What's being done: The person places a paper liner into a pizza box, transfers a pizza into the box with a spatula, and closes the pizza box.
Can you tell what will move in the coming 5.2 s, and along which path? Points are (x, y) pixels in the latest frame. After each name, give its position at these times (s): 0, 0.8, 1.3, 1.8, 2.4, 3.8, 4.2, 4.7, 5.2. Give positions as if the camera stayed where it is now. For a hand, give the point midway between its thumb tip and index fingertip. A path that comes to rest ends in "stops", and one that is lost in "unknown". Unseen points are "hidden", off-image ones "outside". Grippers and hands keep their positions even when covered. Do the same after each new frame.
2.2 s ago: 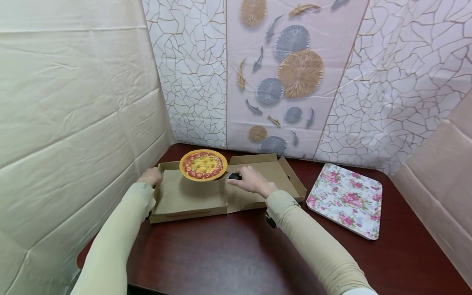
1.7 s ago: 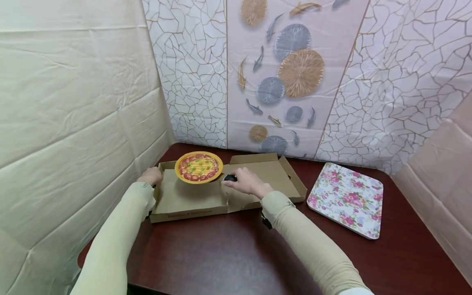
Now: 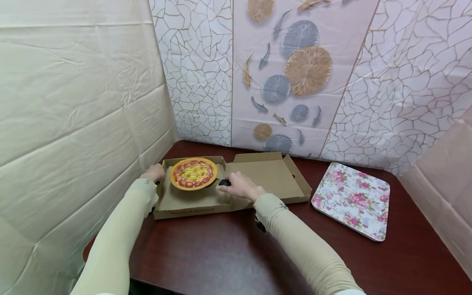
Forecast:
round toy pizza: (194, 174) (191, 178) (190, 179) (189, 181) stops
metal spatula with black handle: (222, 182) (218, 185) (217, 186) (215, 187) (215, 188) (211, 182) stops
right hand: (228, 188) (225, 191) (223, 192) (221, 192) (221, 192) (218, 186) stops

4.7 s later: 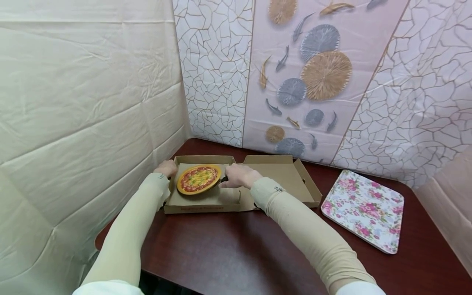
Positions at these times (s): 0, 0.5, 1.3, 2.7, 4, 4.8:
metal spatula with black handle: (223, 179) (225, 180) (228, 181) (235, 182) (244, 181) (255, 180)
right hand: (230, 184) (232, 185) (236, 185) (244, 185) (254, 186) (264, 185)

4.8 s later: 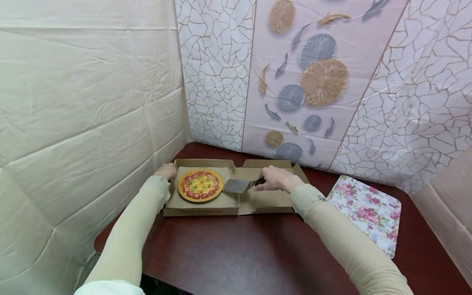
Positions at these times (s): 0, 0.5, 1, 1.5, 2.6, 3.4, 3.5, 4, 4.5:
metal spatula with black handle: (254, 183) (259, 182) (267, 180) (277, 179) (298, 177) (312, 179) (314, 181) (326, 184) (335, 188)
right hand: (263, 188) (270, 187) (278, 186) (285, 186) (305, 184) (318, 186) (319, 187) (330, 190) (339, 193)

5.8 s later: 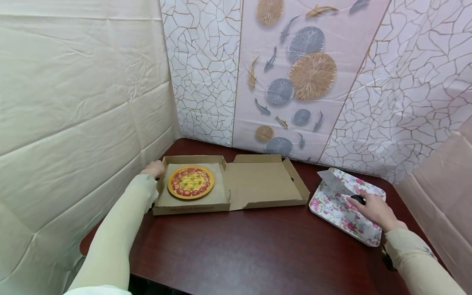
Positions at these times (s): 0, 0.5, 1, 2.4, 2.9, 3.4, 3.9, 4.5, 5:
metal spatula with black handle: (351, 195) (356, 202) (356, 205) (355, 208) (355, 209) (355, 209) (360, 211) stops
left hand: (167, 171) (167, 171) (168, 172) (167, 172) (167, 171) (167, 171) (168, 172) (178, 159) (216, 149)
right hand: (354, 196) (361, 205) (363, 207) (362, 214) (361, 215) (361, 216) (358, 201) (340, 194) (322, 198)

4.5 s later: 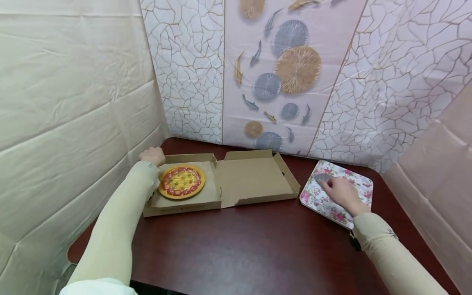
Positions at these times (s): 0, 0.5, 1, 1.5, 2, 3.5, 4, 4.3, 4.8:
round toy pizza: (181, 182) (181, 182) (181, 182) (181, 182) (181, 182) (186, 183) (184, 183) (184, 183) (212, 196)
brown cardboard pizza box: (219, 182) (219, 182) (219, 182) (223, 183) (225, 183) (228, 182) (231, 184) (233, 184) (236, 183)
left hand: (166, 159) (205, 147) (228, 157) (233, 161) (237, 159) (233, 153) (233, 155) (235, 151) (236, 150)
right hand: (328, 186) (311, 191) (298, 195) (292, 198) (292, 195) (294, 183) (295, 176) (297, 173) (301, 167)

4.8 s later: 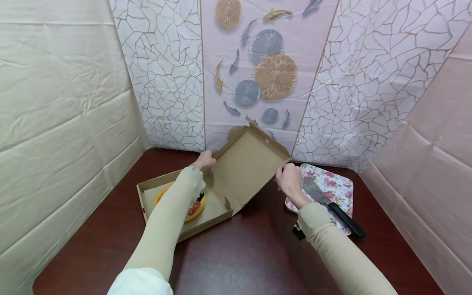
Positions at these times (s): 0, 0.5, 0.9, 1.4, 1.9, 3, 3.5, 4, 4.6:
round toy pizza: (192, 208) (198, 209) (200, 208) (202, 209) (206, 211) (213, 210) (218, 207) (221, 205) (224, 203)
brown cardboard pizza box: (221, 191) (227, 188) (231, 186) (233, 183) (236, 182) (234, 179) (236, 176) (237, 174) (238, 172)
right hand: (283, 171) (287, 165) (286, 162) (287, 157) (285, 154) (279, 147) stops

